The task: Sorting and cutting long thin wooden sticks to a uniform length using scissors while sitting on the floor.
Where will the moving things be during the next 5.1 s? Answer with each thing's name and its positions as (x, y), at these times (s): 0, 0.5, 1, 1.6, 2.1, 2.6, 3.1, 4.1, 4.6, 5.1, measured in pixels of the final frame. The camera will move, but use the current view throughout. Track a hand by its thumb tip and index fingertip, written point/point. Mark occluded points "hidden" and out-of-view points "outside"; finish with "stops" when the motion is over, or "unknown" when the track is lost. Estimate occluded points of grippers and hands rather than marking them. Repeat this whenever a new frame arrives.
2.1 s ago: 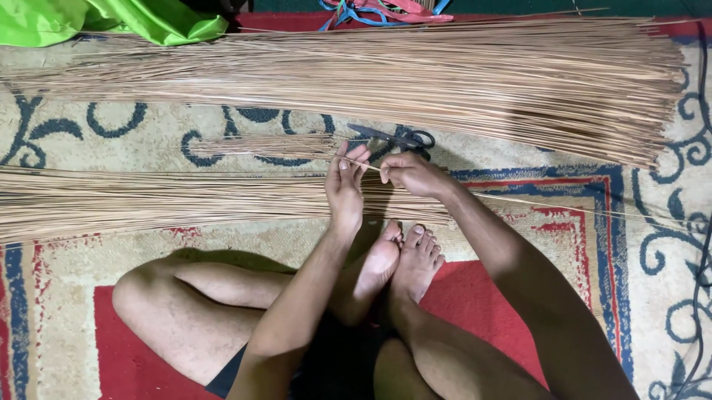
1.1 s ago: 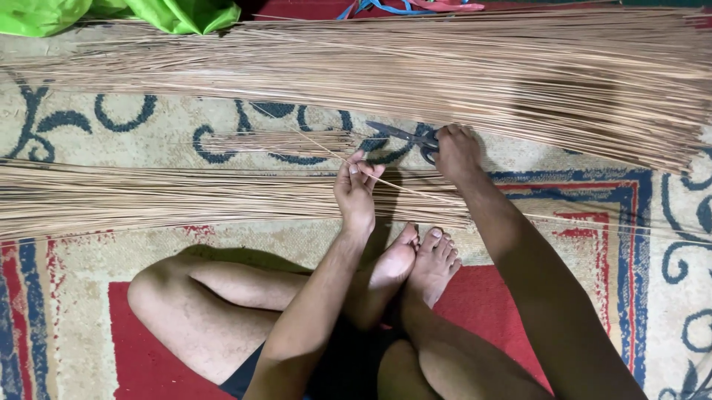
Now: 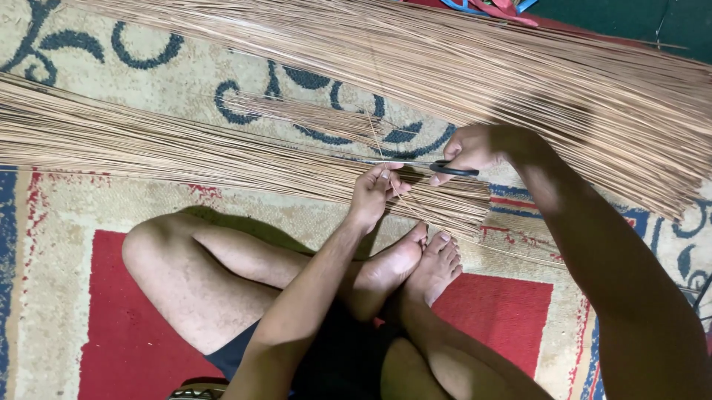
black-handled scissors: (425, 166) (420, 165) (416, 161) (429, 125) (438, 137) (449, 142) stops
long thin wooden stick: (441, 228) (440, 229) (438, 228) (510, 239) (527, 237) (524, 230) (522, 220) (488, 196) (446, 180) (357, 170)
left hand: (383, 173)/(398, 164) (384, 174)/(400, 166) (382, 171)/(397, 163) (366, 168)/(380, 160) (366, 165)/(378, 158) (338, 148)/(346, 139) (343, 146)/(313, 121) (389, 185)/(386, 180) (308, 163)/(309, 158) (368, 186)/(374, 184)
right hand: (435, 181)/(462, 176) (434, 183)/(459, 175) (432, 179)/(455, 172) (448, 153)/(452, 142) (457, 158)/(459, 147) (425, 197)/(421, 199) (427, 183)/(422, 183) (423, 189)/(418, 190) (460, 190)/(455, 188) (434, 196)/(428, 196)

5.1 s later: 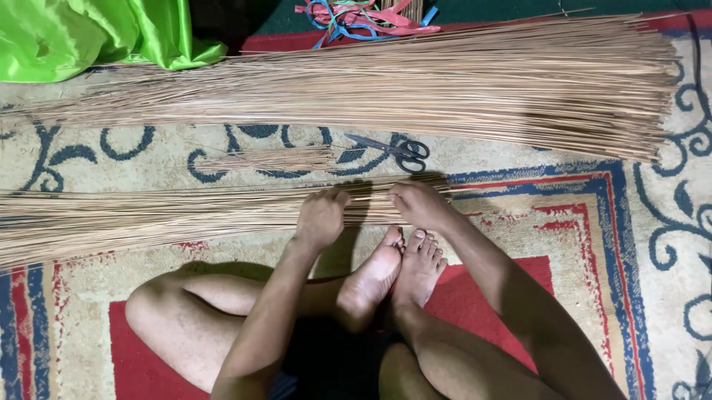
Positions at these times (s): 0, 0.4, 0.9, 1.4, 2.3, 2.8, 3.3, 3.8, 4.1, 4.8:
black-handled scissors: (393, 150) (393, 150) (393, 150) (393, 150) (393, 150) (393, 150) (393, 152) (418, 157) stops
long thin wooden stick: (323, 196) (284, 196) (282, 195) (280, 196) (279, 199) hidden hidden hidden hidden hidden
left hand: (337, 207)/(344, 205) (328, 199)/(330, 200) (332, 200)/(332, 200) (330, 200)/(331, 199) (327, 201)/(330, 199) (322, 195)/(328, 193) (273, 180)/(277, 153) (281, 176)/(275, 168) (287, 174)/(279, 162) (298, 143)/(297, 134)
right hand: (397, 202)/(394, 204) (446, 190)/(442, 184) (446, 198)/(442, 186) (448, 198)/(443, 189) (449, 196)/(450, 189) (446, 179)/(447, 172) (408, 171)/(412, 145) (385, 165)/(386, 154) (362, 167)/(365, 159) (366, 133)/(368, 134)

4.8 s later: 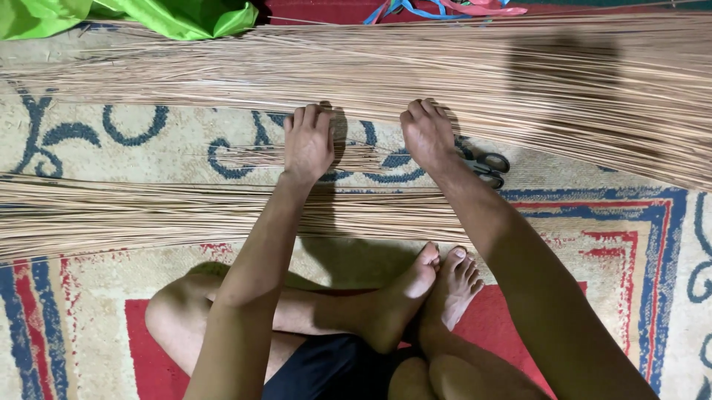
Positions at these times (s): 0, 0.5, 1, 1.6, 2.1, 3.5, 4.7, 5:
long thin wooden stick: hidden hidden (293, 110) (293, 163) (316, 183) (281, 177) (268, 174) (270, 166)
left hand: (332, 129)/(331, 119) (329, 121)/(329, 113) (333, 114)/(330, 116) (360, 161)/(363, 162) (395, 178)/(395, 178) (384, 175)/(390, 176) (361, 171)/(370, 170) (370, 168)/(379, 170)
right hand: (407, 121)/(410, 123) (404, 123)/(409, 120) (407, 125)/(413, 123) (430, 158)/(429, 157) (433, 171)/(433, 168) (500, 188)/(495, 179) (476, 186)/(476, 180) (488, 182)/(486, 172)

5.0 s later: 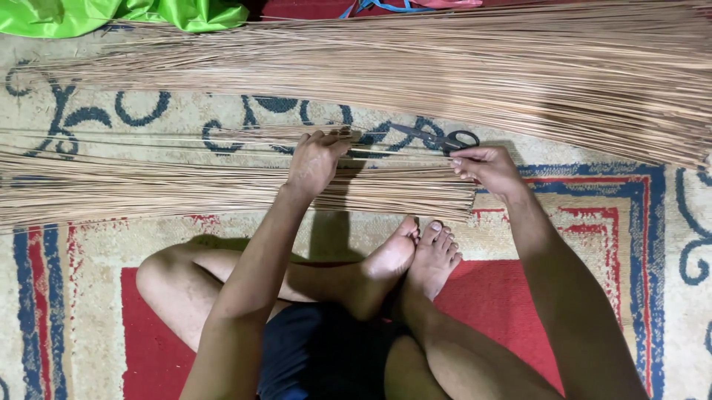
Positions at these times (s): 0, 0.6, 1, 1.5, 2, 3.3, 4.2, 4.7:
long thin wooden stick: (245, 146) (241, 138) (239, 150) (239, 161) (245, 174) (295, 166) (377, 176) (428, 181)
left hand: (341, 150)/(349, 152) (369, 141)/(370, 144) (365, 148)/(365, 153) (365, 152)/(365, 157) (368, 158)/(368, 168) (364, 181)/(364, 183) (374, 184)/(381, 186) (334, 174)/(344, 172)
right hand: (456, 163)/(455, 154) (482, 145)/(485, 136) (478, 144)/(488, 132) (476, 143)/(493, 128) (483, 140)/(499, 126) (418, 189)/(417, 190) (414, 189)/(409, 187) (448, 190)/(444, 194)

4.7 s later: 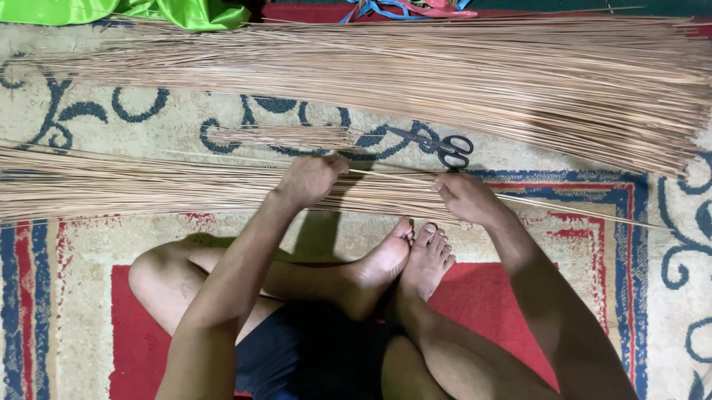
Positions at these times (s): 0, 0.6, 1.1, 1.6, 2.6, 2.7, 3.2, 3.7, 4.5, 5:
black-handled scissors: (434, 144) (434, 144) (434, 144) (434, 144) (434, 144) (434, 144) (439, 144) (430, 140) (363, 135) (359, 137)
long thin wooden stick: (423, 182) (482, 202) (492, 216) (475, 213) (470, 226) (470, 227) (465, 237) (420, 241) (392, 233) (388, 226)
left hand: (330, 171)/(339, 170) (338, 185)/(341, 182) (355, 188)/(356, 196) (346, 164)/(354, 145) (331, 156)/(334, 140) (332, 156)/(337, 141) (333, 159)/(339, 146) (338, 159)/(346, 147) (349, 162)/(360, 153) (354, 162)/(364, 153)
right hand: (442, 192)/(439, 196) (445, 199)/(440, 203) (384, 201)/(376, 204) (388, 178)/(383, 186) (383, 182)/(382, 191) (381, 183)/(380, 193) (456, 160)/(461, 145) (459, 164)/(464, 151) (389, 155)/(410, 143) (388, 156)/(406, 145)

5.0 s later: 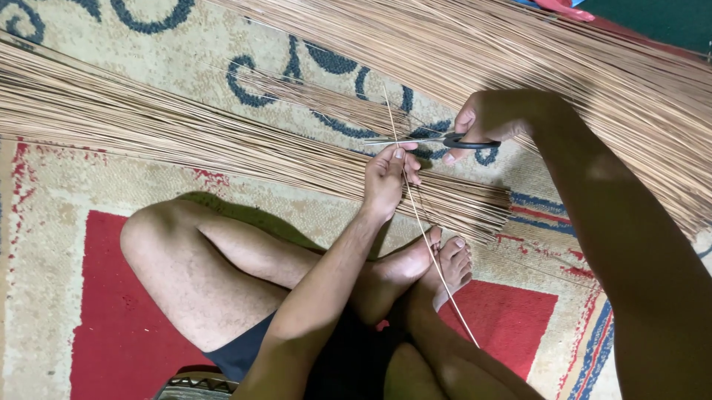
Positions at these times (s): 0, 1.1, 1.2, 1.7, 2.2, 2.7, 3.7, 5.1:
black-handled scissors: (438, 138) (432, 142) (432, 141) (420, 146) (420, 144) (463, 113) (445, 125) (445, 125)
long thin wooden stick: (423, 231) (418, 231) (418, 231) (417, 230) (421, 256) (429, 254) (456, 230) (463, 210)
left hand: (397, 150)/(413, 144) (395, 155)/(410, 151) (394, 154)/(410, 151) (396, 152)/(412, 151) (404, 155)/(418, 154) (374, 150)/(387, 144) (324, 103)/(335, 90) (383, 180)/(390, 176)
right hand: (457, 165)/(471, 154) (452, 161)/(465, 152) (452, 161)/(467, 150) (438, 165)/(460, 159) (438, 156)/(458, 152) (481, 138)/(491, 134) (408, 193)/(398, 196) (411, 190)/(409, 195)

